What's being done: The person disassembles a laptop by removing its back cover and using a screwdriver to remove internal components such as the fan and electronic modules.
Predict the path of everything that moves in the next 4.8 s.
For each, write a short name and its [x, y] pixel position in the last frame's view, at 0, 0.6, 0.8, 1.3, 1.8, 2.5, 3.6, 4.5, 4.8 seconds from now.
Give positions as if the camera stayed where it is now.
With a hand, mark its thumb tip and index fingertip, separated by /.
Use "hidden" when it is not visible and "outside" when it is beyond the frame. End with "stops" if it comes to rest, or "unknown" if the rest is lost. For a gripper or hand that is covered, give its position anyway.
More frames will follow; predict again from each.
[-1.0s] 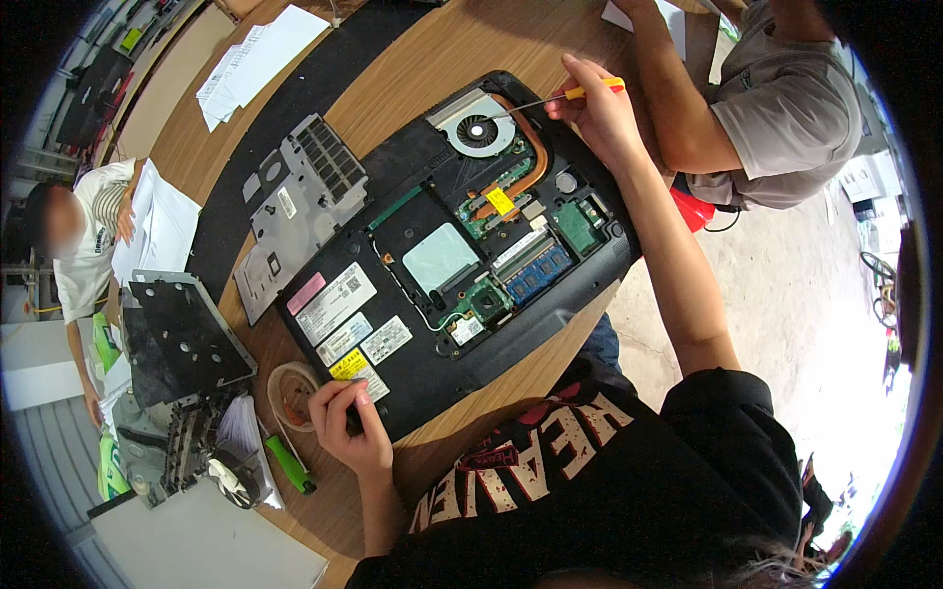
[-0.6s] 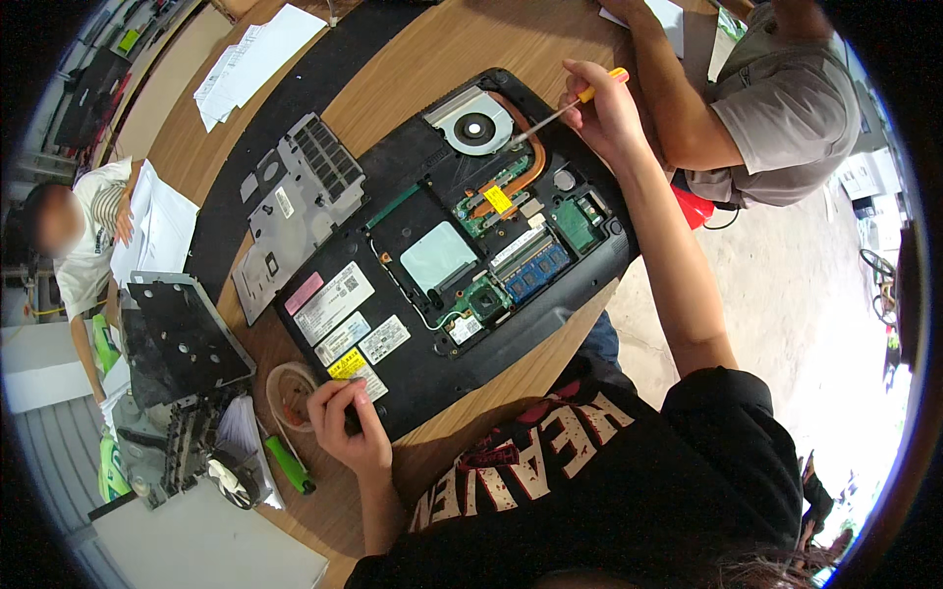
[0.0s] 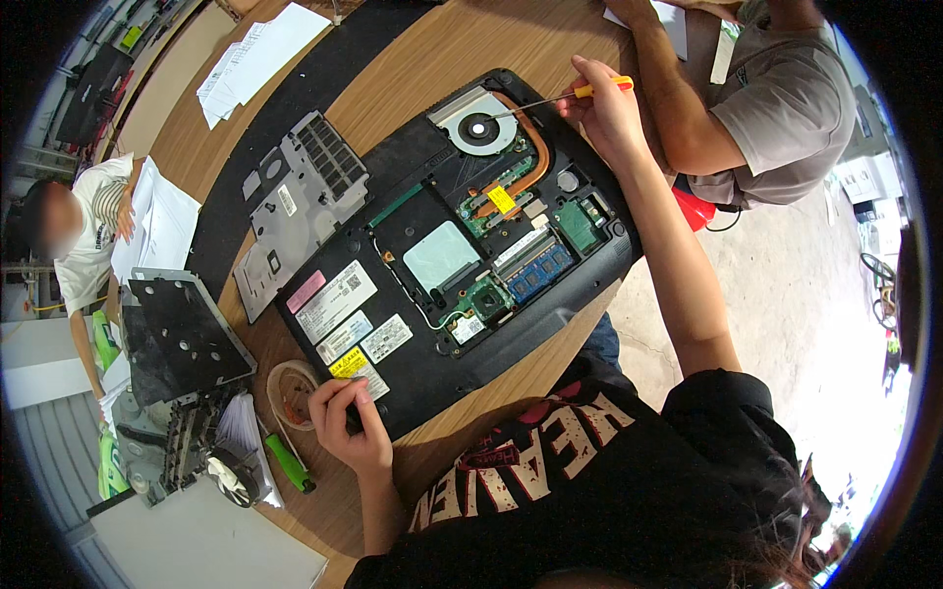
right hand: [577, 58]/[572, 74] [569, 69]/[572, 83] [585, 57]/[582, 72] [574, 61]/[568, 71] [594, 52]/[597, 80] [581, 55]/[579, 79] [574, 52]/[566, 71] [579, 60]/[587, 85] [573, 56]/[573, 73]

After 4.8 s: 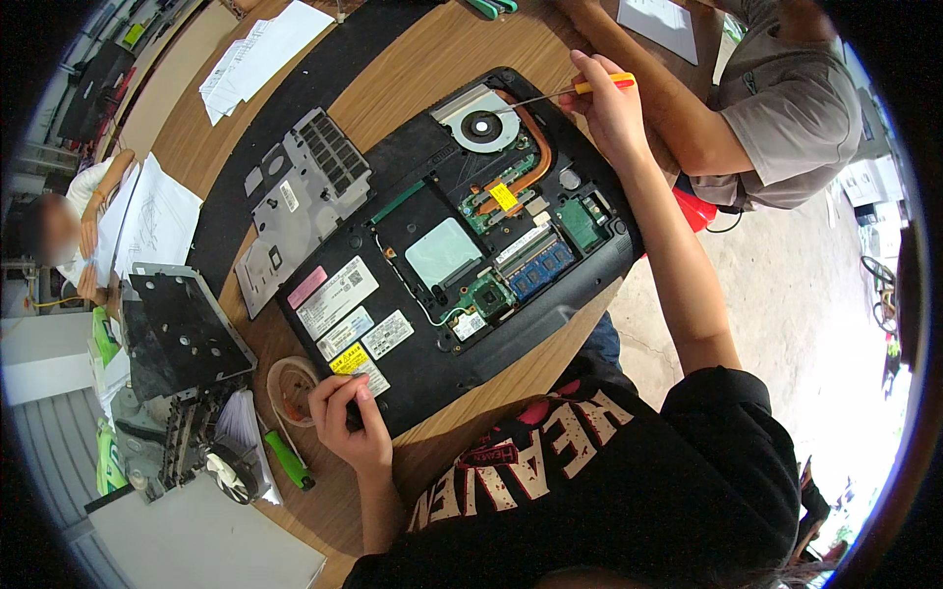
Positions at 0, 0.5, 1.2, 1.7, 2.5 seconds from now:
yellow-handled screwdriver: [573, 90] [571, 92] [578, 93] [562, 94] [608, 81]
right hand: [576, 55]/[576, 72] [574, 57]/[570, 76] [573, 63]/[582, 84] [559, 62]/[576, 88] [558, 65]/[562, 83]

